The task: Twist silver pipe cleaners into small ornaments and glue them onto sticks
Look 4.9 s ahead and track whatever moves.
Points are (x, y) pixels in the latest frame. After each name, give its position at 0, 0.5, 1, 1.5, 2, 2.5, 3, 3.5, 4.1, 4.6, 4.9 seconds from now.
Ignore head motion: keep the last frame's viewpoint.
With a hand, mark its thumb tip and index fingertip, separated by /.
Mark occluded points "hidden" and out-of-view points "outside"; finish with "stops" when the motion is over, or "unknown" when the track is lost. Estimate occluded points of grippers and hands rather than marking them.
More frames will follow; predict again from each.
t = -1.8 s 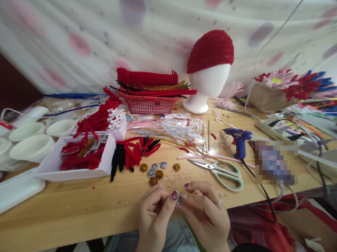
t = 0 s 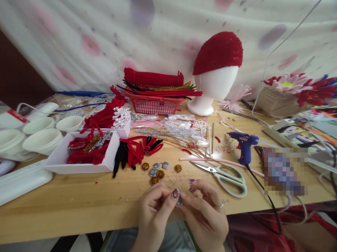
silver pipe cleaner ornament: (179, 200) (180, 201) (178, 203) (179, 201) (178, 196) (181, 201) (193, 217) (195, 208) (190, 194) (179, 192) (174, 194)
left hand: (174, 189)/(173, 211) (174, 189)/(169, 212) (176, 191)/(170, 209) (176, 189)/(170, 207) (178, 190)/(171, 203) (187, 200)/(173, 205) (204, 221)/(186, 218) (201, 203)/(187, 210) (192, 187)/(182, 199) (178, 184)/(176, 193) (168, 186)/(169, 203)
right hand: (183, 196)/(181, 199) (189, 199)/(186, 197) (184, 196)/(182, 202) (186, 195)/(182, 199) (184, 195)/(180, 197) (187, 195)/(186, 201) (193, 210)/(194, 213) (197, 205)/(199, 212) (197, 197)/(195, 201) (181, 197)/(181, 187) (176, 196)/(174, 190)

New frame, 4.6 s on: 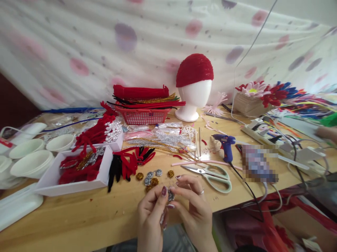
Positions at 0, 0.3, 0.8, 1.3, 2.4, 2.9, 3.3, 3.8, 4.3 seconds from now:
silver pipe cleaner ornament: (171, 195) (166, 197) (162, 194) (164, 202) (145, 181) (147, 180) (148, 182) (148, 184) (151, 167)
silver pipe cleaner ornament: (150, 175) (150, 175) (150, 175) (150, 175) (155, 170) (154, 170) (154, 170) (155, 170) hidden
left hand: (168, 187)/(169, 197) (160, 191)/(163, 208) (157, 189)/(161, 204) (159, 200)/(166, 210) (137, 186)/(142, 182) (141, 181)/(148, 175) (141, 180)/(145, 184) (142, 184)/(146, 182) (144, 171)/(150, 176)
right hand: (173, 199)/(171, 190) (168, 199)/(165, 194) (168, 199)/(166, 189) (167, 202)/(164, 201) (158, 164)/(154, 167) (164, 173)/(162, 172) (166, 168)/(163, 166) (158, 168)/(154, 165) (153, 167)/(150, 162)

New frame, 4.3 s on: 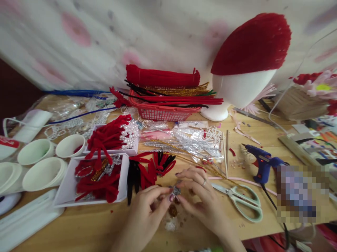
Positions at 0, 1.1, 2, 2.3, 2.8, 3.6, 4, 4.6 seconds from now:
silver pipe cleaner ornament: (176, 191) (179, 205) (187, 205) (186, 204) (162, 200) (164, 201) hidden hidden
silver pipe cleaner ornament: hidden hidden hidden hidden (190, 182) (180, 183) (181, 182) (186, 181)
gold pipe cleaner ornament: (159, 189) (159, 189) (159, 189) (159, 189) (159, 189) (167, 193) hidden hidden
gold pipe cleaner ornament: (173, 211) (173, 211) (173, 211) (173, 211) (173, 211) (173, 211) (175, 209) (181, 203)
gold pipe cleaner ornament: (193, 189) (193, 189) (193, 189) (193, 189) (193, 189) (187, 195) (184, 198) hidden
left hand: (169, 196)/(173, 198) (182, 194)/(171, 216) (193, 198)/(180, 209) (185, 197)/(177, 209) (159, 202)/(163, 198) (167, 212)/(167, 189) (173, 207)/(178, 178) (175, 195)/(180, 196)
right hand: (179, 191)/(177, 189) (177, 206)/(181, 208) (187, 209)/(184, 203) (187, 209)/(185, 202) (193, 183)/(186, 177) (181, 205)/(176, 182) (187, 206)/(174, 191) (194, 189)/(186, 184)

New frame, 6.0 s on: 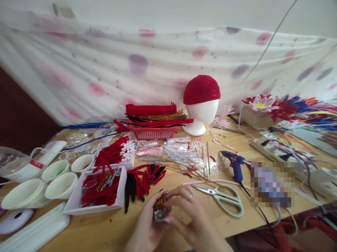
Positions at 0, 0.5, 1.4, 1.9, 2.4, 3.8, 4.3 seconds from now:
gold pipe cleaner ornament: (158, 206) (126, 231) hidden hidden hidden (110, 183) (112, 181)
short red pipe cleaner scrap: (187, 175) (187, 174) (166, 193) hidden hidden hidden hidden
left hand: (161, 192)/(164, 194) (143, 206)/(145, 203) unknown
right hand: (167, 210)/(165, 205) (189, 173)/(187, 175) (172, 195)/(169, 199) unknown

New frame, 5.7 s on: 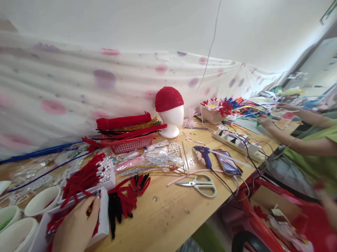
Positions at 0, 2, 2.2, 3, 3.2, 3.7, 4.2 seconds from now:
long red pipe cleaner: hidden hidden hidden (130, 126) (126, 192) (173, 177) (163, 187)
long red pipe cleaner: hidden hidden hidden (128, 135) (125, 199) (172, 182) (162, 192)

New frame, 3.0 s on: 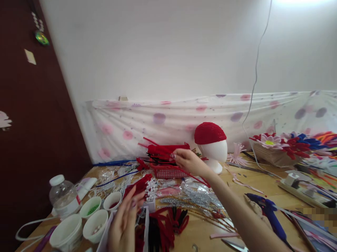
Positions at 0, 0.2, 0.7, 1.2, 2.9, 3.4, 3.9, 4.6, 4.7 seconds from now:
long red pipe cleaner: (176, 155) (173, 207) (208, 215) (194, 228) (204, 248) outside stops
long red pipe cleaner: (175, 163) (173, 220) (217, 227) (204, 238) (222, 246) outside outside outside outside
left hand: (131, 201)/(131, 189) (165, 194)/(164, 193) (141, 203)/(143, 197) outside unknown
right hand: (172, 155)/(175, 164) (183, 222)/(188, 239) (237, 243)/outside outside (223, 246)/outside outside outside outside outside

